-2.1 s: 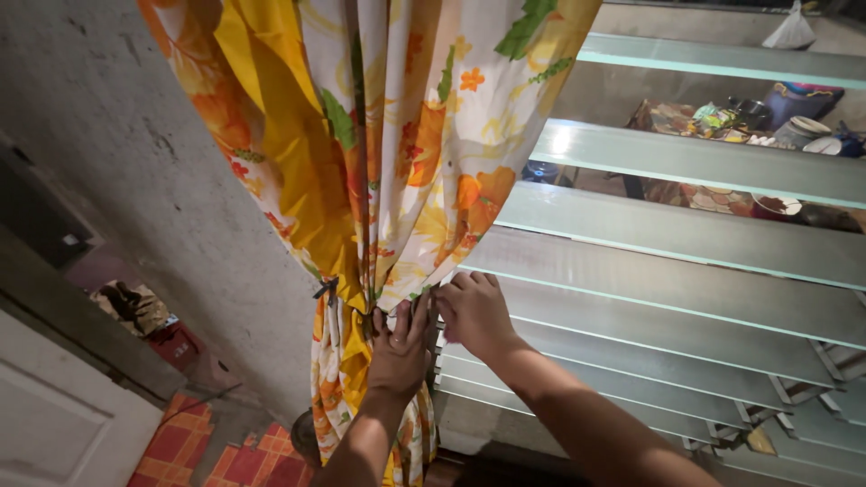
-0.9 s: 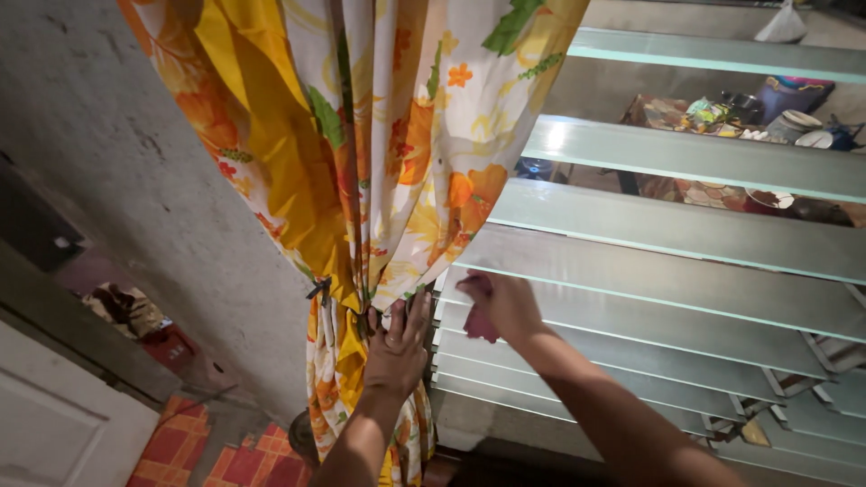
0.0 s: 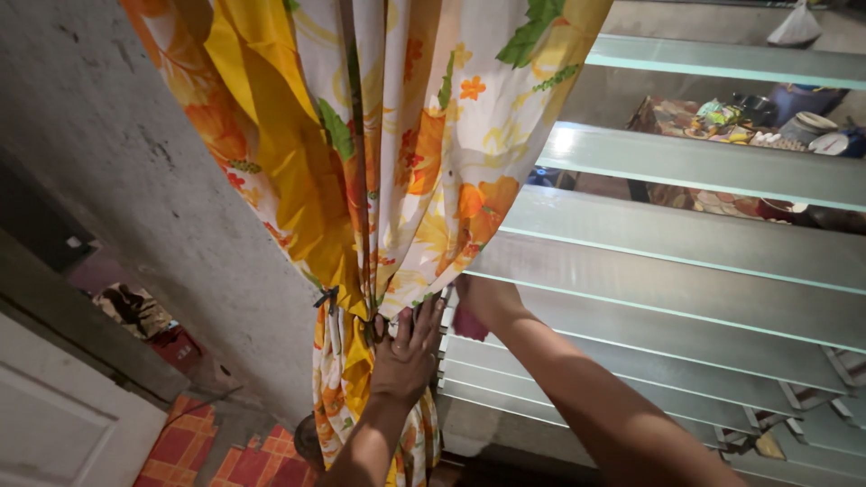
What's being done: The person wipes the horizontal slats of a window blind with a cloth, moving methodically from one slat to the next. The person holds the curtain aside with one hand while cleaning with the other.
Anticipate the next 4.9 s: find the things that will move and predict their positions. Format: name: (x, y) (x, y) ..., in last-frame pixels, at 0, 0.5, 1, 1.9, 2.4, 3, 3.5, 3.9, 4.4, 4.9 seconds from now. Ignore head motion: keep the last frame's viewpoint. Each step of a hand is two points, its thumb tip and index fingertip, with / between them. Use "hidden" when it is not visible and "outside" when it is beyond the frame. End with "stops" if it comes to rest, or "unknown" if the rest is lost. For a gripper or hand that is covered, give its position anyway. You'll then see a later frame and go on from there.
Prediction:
maroon cleaning cloth: (468, 321) (479, 318) (467, 326) (464, 322) (453, 342) (454, 340) (472, 320) (466, 289) (465, 327) (489, 303)
right hand: (464, 281)/(459, 300) (466, 283)/(471, 283) (460, 296)/(457, 299) (462, 291)/(454, 303) (447, 308)/(445, 295) (443, 298)/(439, 307) (468, 316)/(463, 302) (460, 273)/(461, 295) (451, 302)/(443, 300) (489, 291)/(483, 313)

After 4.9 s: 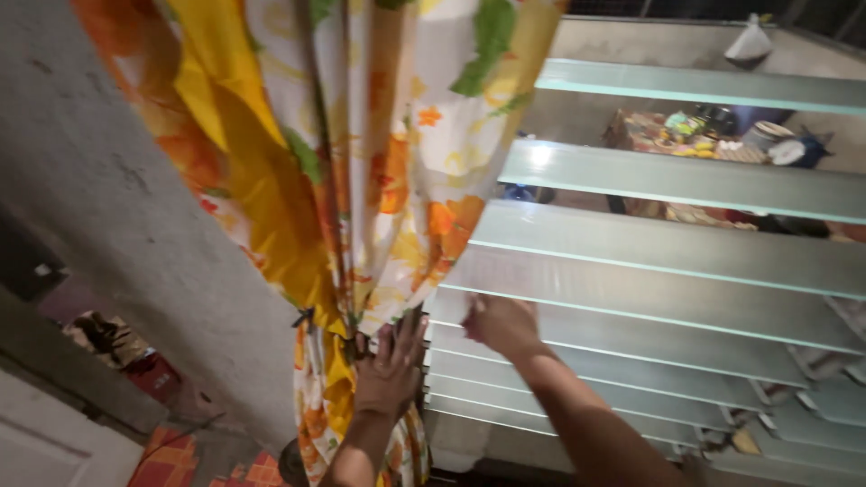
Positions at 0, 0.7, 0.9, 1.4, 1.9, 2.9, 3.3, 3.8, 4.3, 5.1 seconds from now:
maroon cleaning cloth: (474, 319) (484, 329) (520, 328) (631, 326) (575, 326) (474, 327) (472, 319) (704, 352) (526, 314) hidden
yellow and orange floral curtain: (342, 204) (335, 204) (330, 202) (315, 207) (315, 207) (336, 199) (317, 207) (360, 220) stops
left hand: (415, 357)/(423, 319) (411, 352)/(422, 317) (413, 353)/(421, 318) (405, 361)/(419, 322) (402, 383)/(409, 336) (400, 383)/(400, 330) (391, 382)/(394, 333) (508, 402)/(512, 348) (531, 399)/(528, 334) (482, 394)/(483, 334)
right hand: (473, 307)/(468, 330) (481, 322)/(485, 337) (430, 329)/(431, 291) (625, 342)/(617, 324) (610, 334)/(628, 316) (474, 313)/(458, 304) (468, 306)/(462, 293) (712, 356)/(702, 336) (536, 329)/(532, 327) (578, 333)/(579, 343)

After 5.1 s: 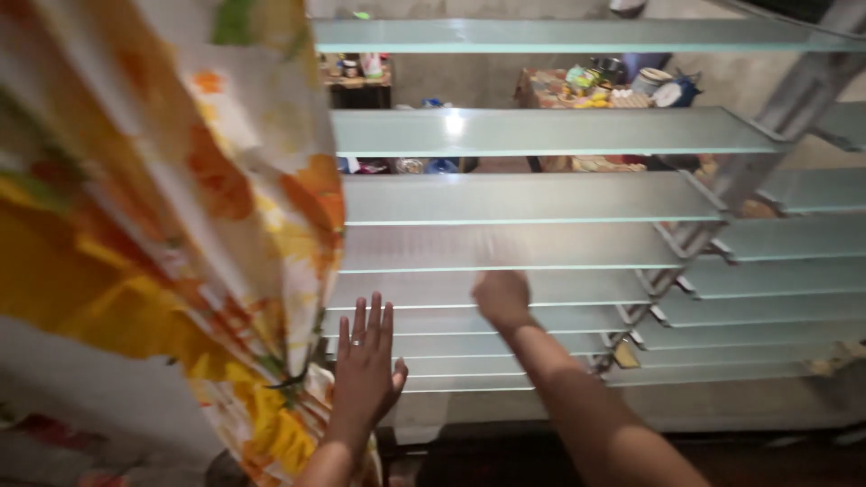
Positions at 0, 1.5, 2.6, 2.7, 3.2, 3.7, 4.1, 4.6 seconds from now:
maroon cleaning cloth: hidden (575, 279) (635, 274) (633, 274) (660, 344) (631, 296) (635, 311) (638, 312)
left hand: (397, 362)/(388, 304) (486, 356)/(492, 294) (565, 364)/(560, 297) (565, 364)/(560, 298) (567, 365)/(560, 297) (567, 366)/(559, 297) (566, 373)/(561, 301) (568, 374)/(561, 301)
right hand: (487, 287)/(490, 296) (584, 300)/(570, 276) (637, 289)/(641, 278) (639, 286)/(635, 282) (678, 348)/(671, 340) (646, 303)/(641, 286) (653, 319)/(658, 317) (655, 319)/(655, 317)

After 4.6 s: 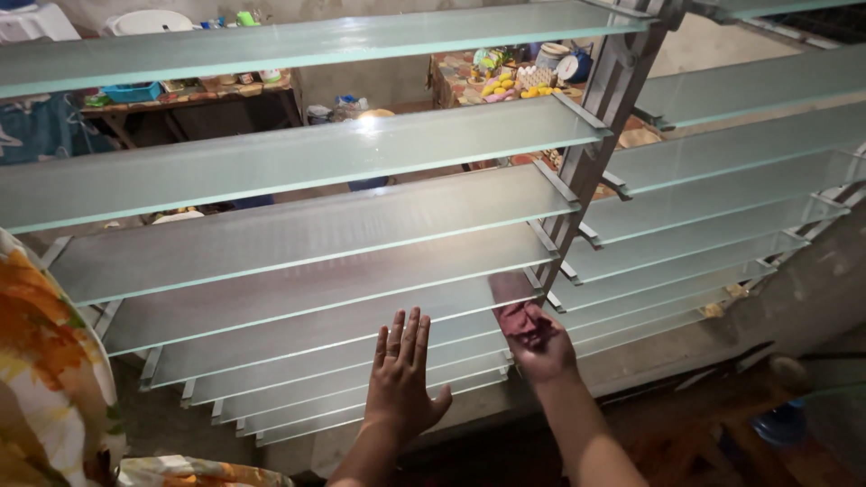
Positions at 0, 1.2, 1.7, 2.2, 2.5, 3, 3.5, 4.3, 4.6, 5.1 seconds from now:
maroon cleaning cloth: (518, 308) (459, 314) (450, 306) (451, 302) (481, 317) (365, 336) (389, 315) (422, 308) (466, 296) (463, 308)
left hand: (446, 389)/(421, 320) (445, 385)/(418, 314) (445, 382)/(419, 310) (446, 383)/(419, 309) (423, 386)/(391, 317) (320, 394)/(293, 338) (308, 398)/(284, 341) stops
right hand: (535, 313)/(533, 311) (476, 310)/(453, 294) (467, 301)/(449, 287) (469, 299)/(462, 293) (502, 313)/(483, 295) (399, 327)/(378, 315) (409, 308)/(392, 294) (442, 308)/(426, 296) (480, 303)/(476, 284) (473, 304)/(458, 279)

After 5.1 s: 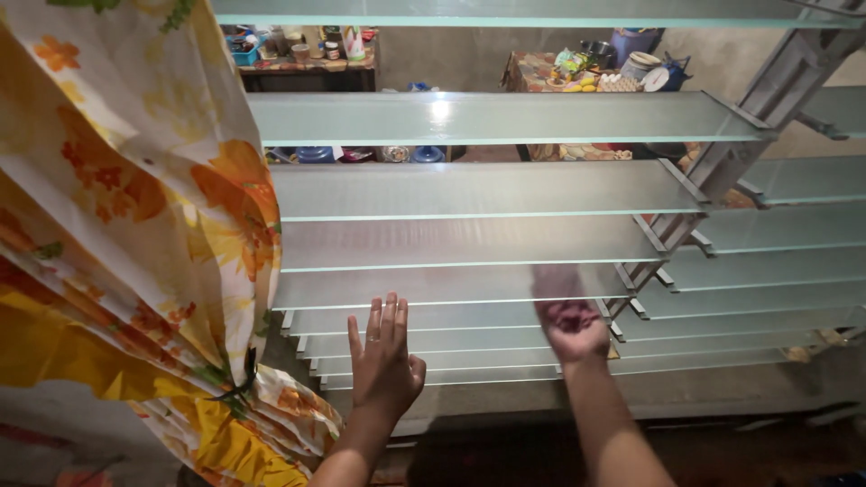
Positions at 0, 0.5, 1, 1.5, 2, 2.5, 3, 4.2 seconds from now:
maroon cleaning cloth: (563, 300) (486, 316) (416, 310) (496, 294) (454, 309) (344, 301) (325, 293) (315, 332)
yellow and orange floral curtain: (106, 221) (106, 221) (78, 207) (109, 203) (112, 202) (128, 199) stops
left hand: (408, 358)/(399, 301) (354, 368)/(369, 315) (273, 324)/(297, 303) (288, 338)/(303, 304) (296, 338)/(304, 312) (284, 334)/(290, 321) (281, 334)/(290, 311) (284, 346)/(285, 309)
right hand: (574, 298)/(561, 271) (504, 307)/(476, 289) (438, 299)/(416, 287) (508, 294)/(502, 277) (463, 303)/(455, 293) (365, 298)/(366, 300) (333, 271)/(324, 261) (325, 302)/(323, 316)

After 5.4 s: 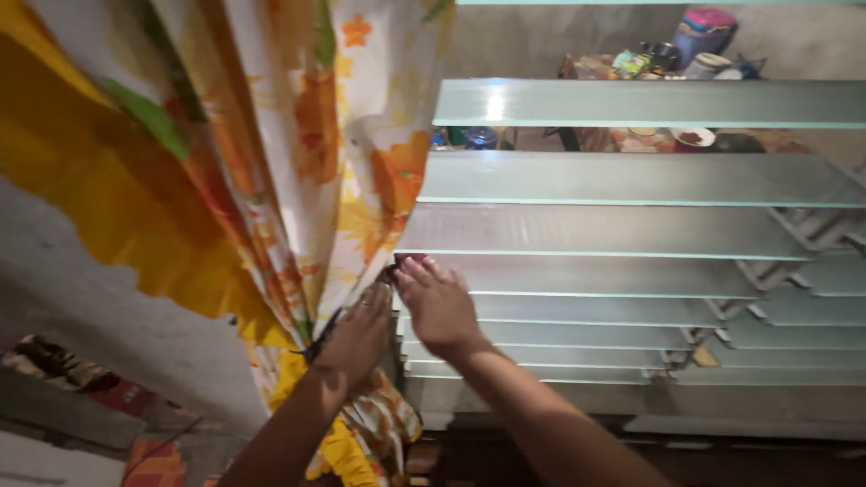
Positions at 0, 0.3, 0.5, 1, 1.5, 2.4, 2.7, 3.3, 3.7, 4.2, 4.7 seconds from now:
maroon cleaning cloth: (407, 262) (563, 263) (572, 265) (550, 262) (610, 265) hidden hidden (639, 327) (588, 308) (593, 307) (578, 291)
yellow and orange floral curtain: (273, 189) (279, 187) (270, 195) (441, 202) stops
left hand: (383, 329)/(390, 292) (385, 325)/(388, 290) (386, 328)/(393, 289) (474, 334)/(489, 274) (557, 334)/(561, 274) (558, 339)/(559, 278) (557, 340)/(549, 274) (558, 340)/(565, 282) (558, 344)/(567, 280) (555, 347)/(564, 283) (553, 345)/(560, 281)
right hand: (410, 294)/(398, 269) (555, 293)/(539, 268) (559, 290)/(545, 266) (542, 283)/(533, 264) (612, 283)/(600, 266) (676, 276)/(695, 266) (593, 264)/(599, 284) (659, 326)/(645, 311) (598, 299)/(584, 288) (603, 300)/(591, 290) (586, 306)/(572, 288)

